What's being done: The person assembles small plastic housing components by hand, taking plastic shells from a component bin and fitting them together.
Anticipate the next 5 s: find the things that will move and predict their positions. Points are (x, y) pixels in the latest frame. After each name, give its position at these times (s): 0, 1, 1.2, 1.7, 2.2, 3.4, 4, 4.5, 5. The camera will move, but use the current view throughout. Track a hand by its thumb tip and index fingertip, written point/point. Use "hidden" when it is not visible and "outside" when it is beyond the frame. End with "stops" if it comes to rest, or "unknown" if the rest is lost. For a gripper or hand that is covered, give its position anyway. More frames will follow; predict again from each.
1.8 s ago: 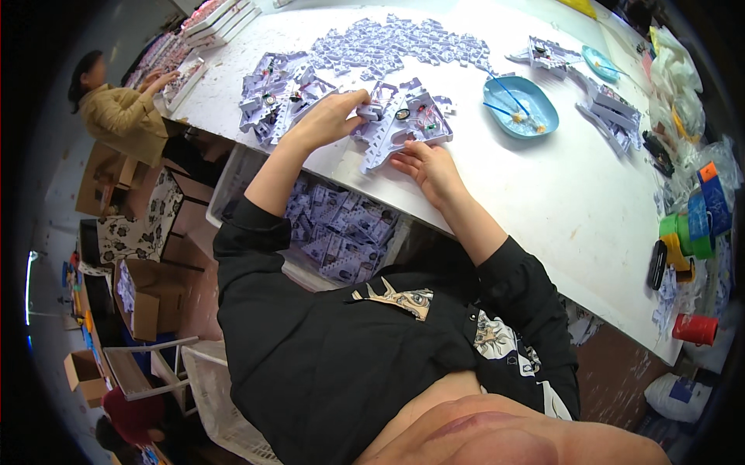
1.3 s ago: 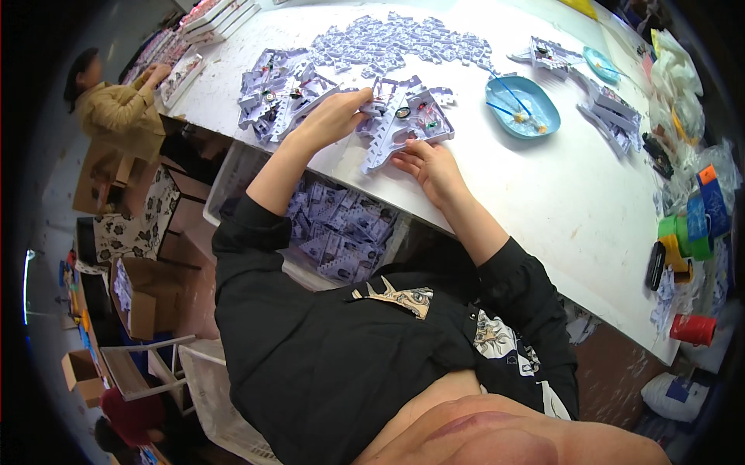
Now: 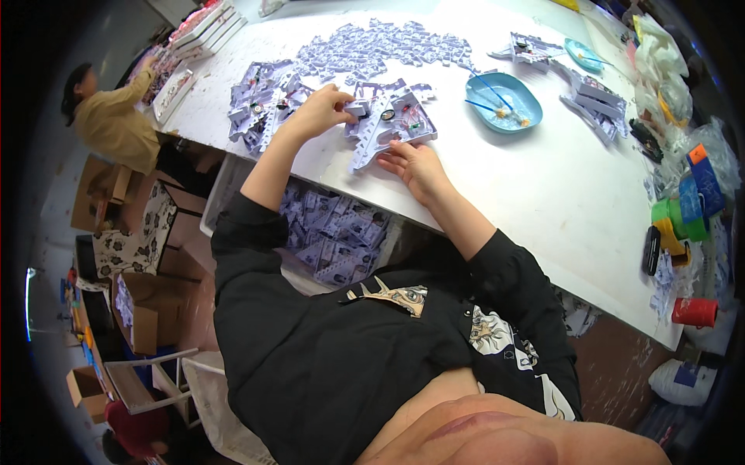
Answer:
stack of lavender plastic shells: (390, 120) (388, 106) (387, 111) (390, 100) (388, 100) (144, 156) (265, 209) (277, 230) (285, 237)
left hand: (350, 120)/(352, 103) (347, 126)/(349, 118) (361, 123)/(360, 129) (366, 118)/(368, 124) (363, 119)/(368, 116) (145, 167)/(140, 163) (275, 223)/(263, 223) (291, 239)/(274, 245) (289, 249)/(286, 255)
right hand: (392, 140)/(385, 141) (400, 117)/(396, 125) (396, 121)/(395, 135) (386, 118)/(382, 126) (375, 118)/(386, 124) (341, 186)/(357, 181) (311, 185)/(303, 177) (330, 187)/(308, 184) (336, 187)/(317, 186)

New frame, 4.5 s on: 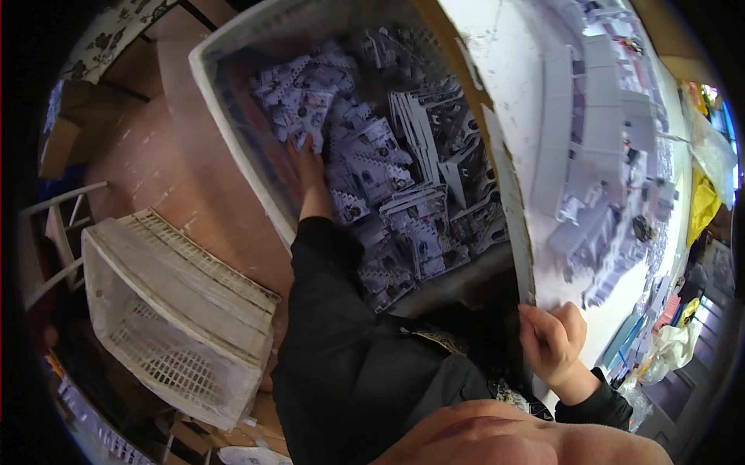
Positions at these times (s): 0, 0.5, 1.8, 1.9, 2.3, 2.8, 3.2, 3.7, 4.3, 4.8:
stack of lavender plastic shells: (588, 174) (588, 174) (588, 174) (588, 174) (588, 174) (597, 182) (602, 173) (634, 204) (192, 12) (283, 71)
left hand: (311, 139)/(284, 131) (293, 137)/(281, 137) (468, 9)/(464, 18) (555, 48)/(511, 25) (570, 187)/(512, 174) (591, 215)/(559, 175) (599, 197)/(581, 167) (623, 256)/(622, 193) (102, 123)/(103, 62) (275, 100)/(265, 93)
right hand: (525, 315)/(523, 306) (531, 328)/(529, 327) (510, 301)/(515, 288) (510, 302)/(516, 293) (512, 287)/(514, 281) (513, 278)/(512, 271) (512, 277)/(510, 267) (514, 284)/(510, 272) (518, 296)/(520, 284) (522, 308)/(528, 278)

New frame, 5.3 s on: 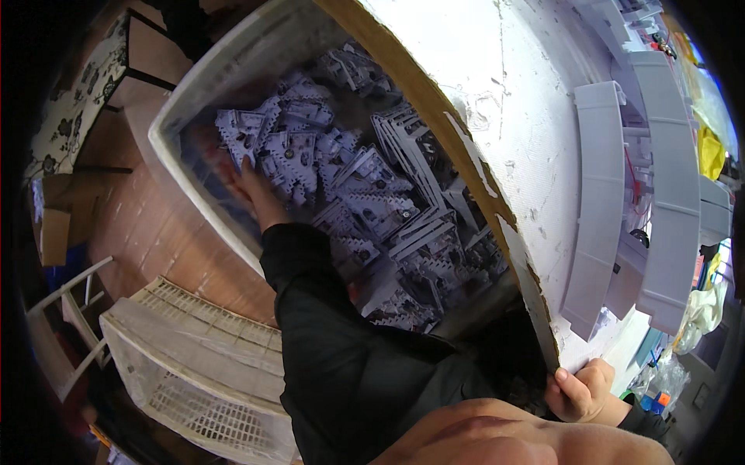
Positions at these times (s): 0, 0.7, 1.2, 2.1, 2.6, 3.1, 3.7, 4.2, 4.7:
stack of lavender plastic shells: (244, 134) (286, 152) (293, 158) (289, 168) hidden hidden hidden hidden hidden
stack of lavender plastic shells: (634, 192) (634, 192) (634, 192) (634, 192) (634, 192) (638, 222) (651, 285) (628, 294) (518, 408)
left hand: (248, 154)/(236, 158) (297, 165)/(298, 176) (313, 179)/(305, 176) (296, 220)/(289, 217) (431, 97)/(411, 76) (622, 232)/(570, 170) (583, 287)/(667, 250) (546, 283)/(616, 276) (362, 364)/outside
right hand: (552, 379)/(548, 371) (549, 373)/(543, 361) (551, 369)/(546, 365) (550, 371)/(544, 361) (538, 359)/(545, 345) (537, 353)/(543, 343) (504, 364)/(503, 357) (514, 370)/(512, 368) (541, 377)/(534, 383)

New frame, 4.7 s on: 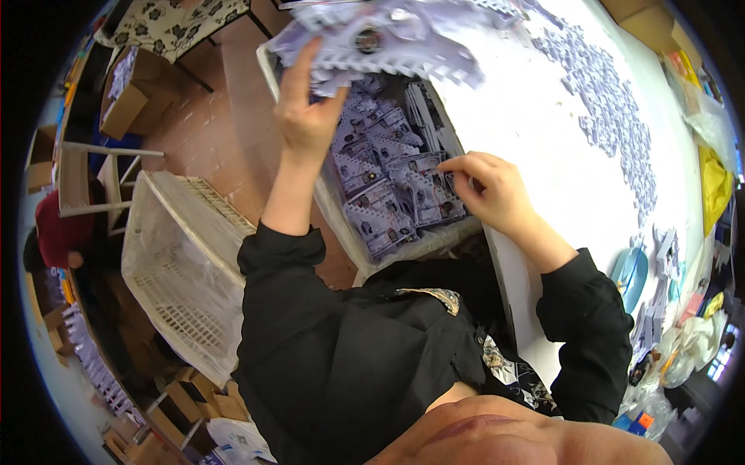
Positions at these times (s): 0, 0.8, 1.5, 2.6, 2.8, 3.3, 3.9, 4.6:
stack of lavender plastic shells: (378, 44) (341, 121) hidden hidden hidden hidden hidden hidden
stack of lavender plastic shells: outside outside outside (500, 11) (495, 4) outside (490, 15) hidden
left hand: (341, 76)/(315, 41) (338, 146)/(325, 130) (309, 104)/(312, 99) (475, 20)/outside (458, 12)/(458, 1) (464, 15)/outside (483, 13)/(485, 6) outside
right hand: (456, 177)/(446, 169) (450, 104)/(412, 82) (420, 106)/(406, 86) (409, 94)/(395, 83) (403, 90)/(392, 82) (400, 91)/(385, 76) (418, 96)/(404, 89) (429, 90)/(409, 82)

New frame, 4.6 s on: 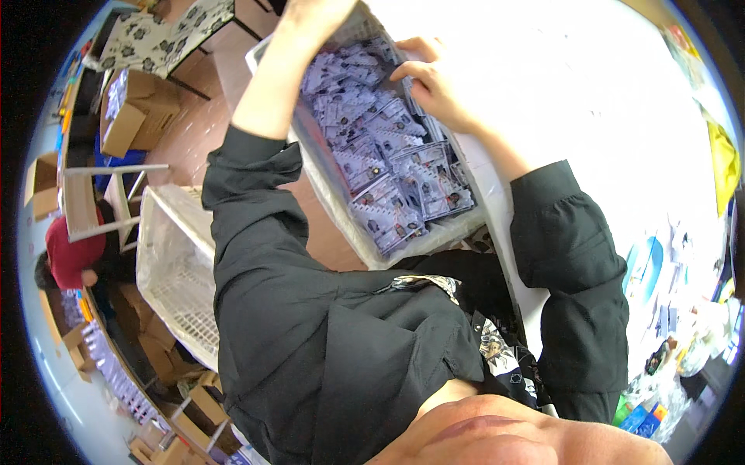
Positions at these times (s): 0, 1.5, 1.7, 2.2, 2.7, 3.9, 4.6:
left hand: outside (372, 58)/(371, 59) (373, 65)/(374, 64) (396, 71)/(383, 64) (357, 90)/(341, 80) (321, 62)/(330, 56) (357, 151)/(357, 149)
right hand: (418, 81)/(396, 75) (424, 131)/(424, 124) (428, 123)/(418, 116) (404, 117)/(401, 111) (394, 227)/(380, 214) (508, 420)/(521, 414) (508, 348)/(520, 336)

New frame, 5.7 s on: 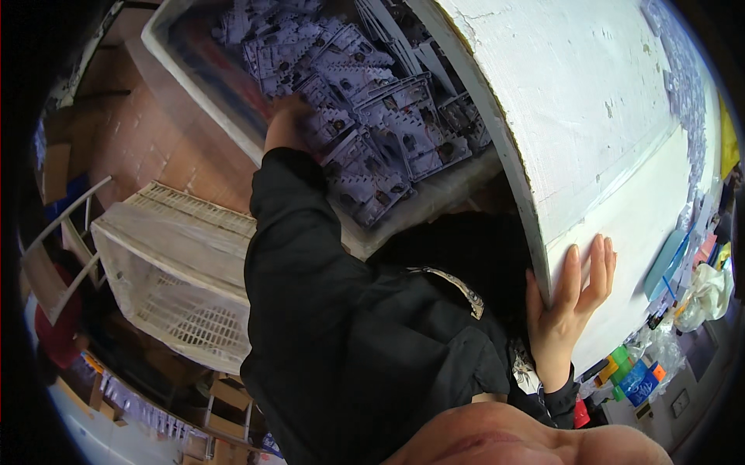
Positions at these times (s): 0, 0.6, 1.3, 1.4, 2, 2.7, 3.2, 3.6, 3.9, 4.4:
lavender plastic housing with speaker: hidden hidden (265, 53) (209, 58) (646, 83) (684, 248) stops
left hand: (311, 111)/(299, 96) (306, 132)/(309, 118) (245, 31)/(243, 13) (193, 14)/outside (651, 55)/(635, 39) (602, 394)/(618, 378) (653, 328)/(665, 336) (552, 410)/(572, 408) (537, 442)/(544, 438) (561, 408)/(559, 403)
right hand: (538, 272)/(569, 245) (539, 269)/(565, 239) (541, 240)/(567, 201) (537, 237)/(569, 200) (557, 346)/(574, 349) (615, 371)/(632, 356) (655, 337)/(652, 319) (676, 311)/(675, 301) (687, 336)/(685, 333) (675, 347)/(683, 343)

